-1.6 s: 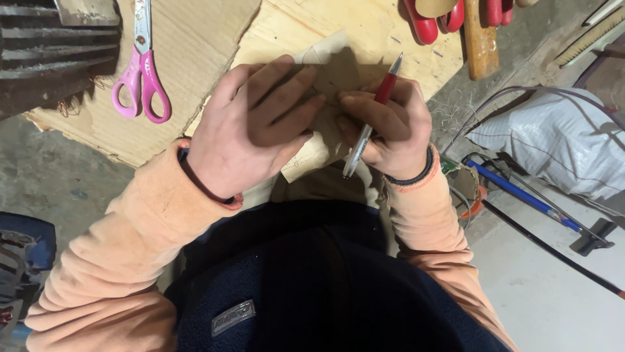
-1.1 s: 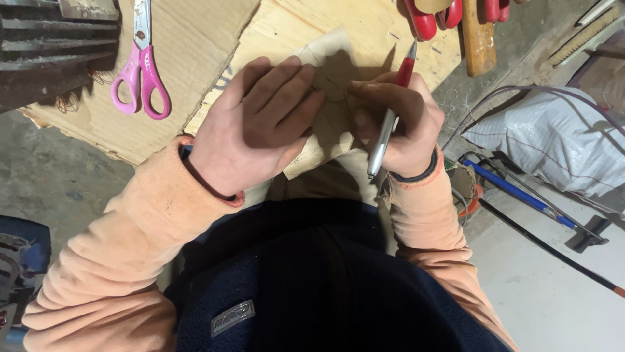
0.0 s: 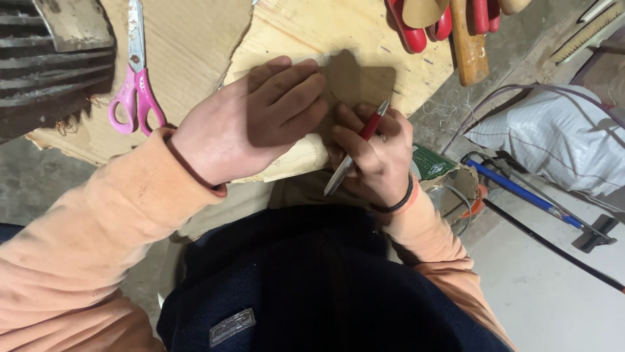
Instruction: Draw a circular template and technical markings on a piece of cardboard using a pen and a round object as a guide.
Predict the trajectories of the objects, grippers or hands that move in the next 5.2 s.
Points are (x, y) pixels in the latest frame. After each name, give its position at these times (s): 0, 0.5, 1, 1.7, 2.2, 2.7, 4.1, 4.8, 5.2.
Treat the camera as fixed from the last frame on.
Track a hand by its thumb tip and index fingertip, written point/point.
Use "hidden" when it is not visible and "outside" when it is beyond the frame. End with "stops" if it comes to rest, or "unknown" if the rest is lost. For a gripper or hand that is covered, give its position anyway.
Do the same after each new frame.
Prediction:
red and silver pen: (357, 147) (435, 62) (428, 64) (408, 65) (401, 65) (400, 65) (396, 70) (401, 74) (403, 77)
right hand: (330, 143)/(338, 130) (402, 55)/(388, 60) (377, 61)/(391, 55) (365, 55)/(386, 55) (355, 56)/(376, 59) (355, 52)/(377, 60) (351, 58)/(372, 63) (358, 61)/(378, 71) (358, 67)/(375, 74)

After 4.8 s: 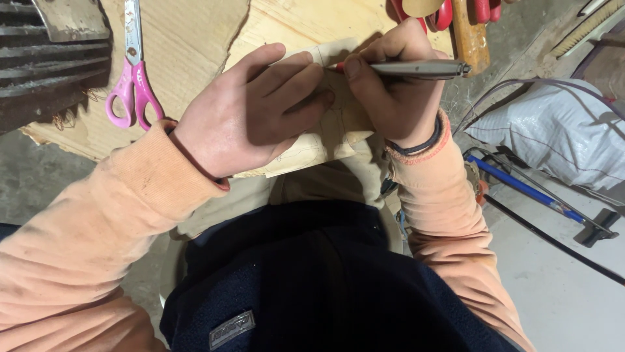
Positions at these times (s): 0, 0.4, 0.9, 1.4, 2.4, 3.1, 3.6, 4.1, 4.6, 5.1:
red and silver pen: (397, 68) (399, 72) (400, 78) (401, 81) (387, 114) (390, 113) (398, 110) (423, 97) (405, 97) (407, 99)
left hand: (296, 120)/(316, 101) (299, 126)/(315, 104) (301, 129)/(320, 102) (303, 138)/(324, 95) (301, 113)/(313, 93) (293, 105)/(305, 97) (295, 112)/(306, 98) (292, 116)/(313, 99) (298, 113)/(316, 95) (293, 118)/(309, 97)
right hand: (354, 57)/(375, 66) (354, 63)/(371, 69) (354, 73)/(375, 79) (357, 77)/(376, 81) (344, 101)/(364, 100) (338, 101)/(363, 100) (349, 95)/(371, 97) (370, 90)/(392, 89) (356, 90)/(374, 92) (356, 90)/(371, 93)

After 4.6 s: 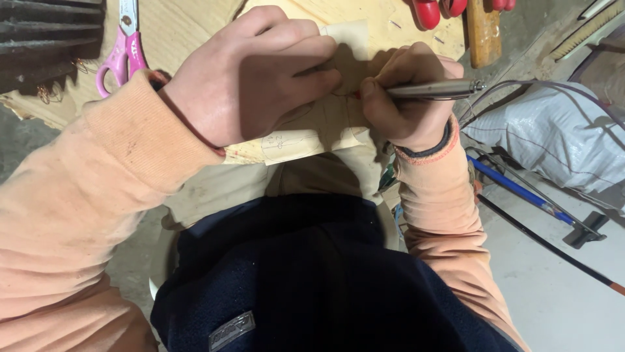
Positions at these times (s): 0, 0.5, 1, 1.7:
red and silver pen: (416, 91) (418, 93) (414, 96) (403, 102)
left hand: (312, 101)/(331, 83) (307, 106)/(325, 84) (312, 98)/(320, 87) (313, 98)/(317, 84)
right hand: (367, 82)/(385, 84) (367, 82)/(382, 85) (363, 84)/(384, 85) (352, 89)/(377, 89)

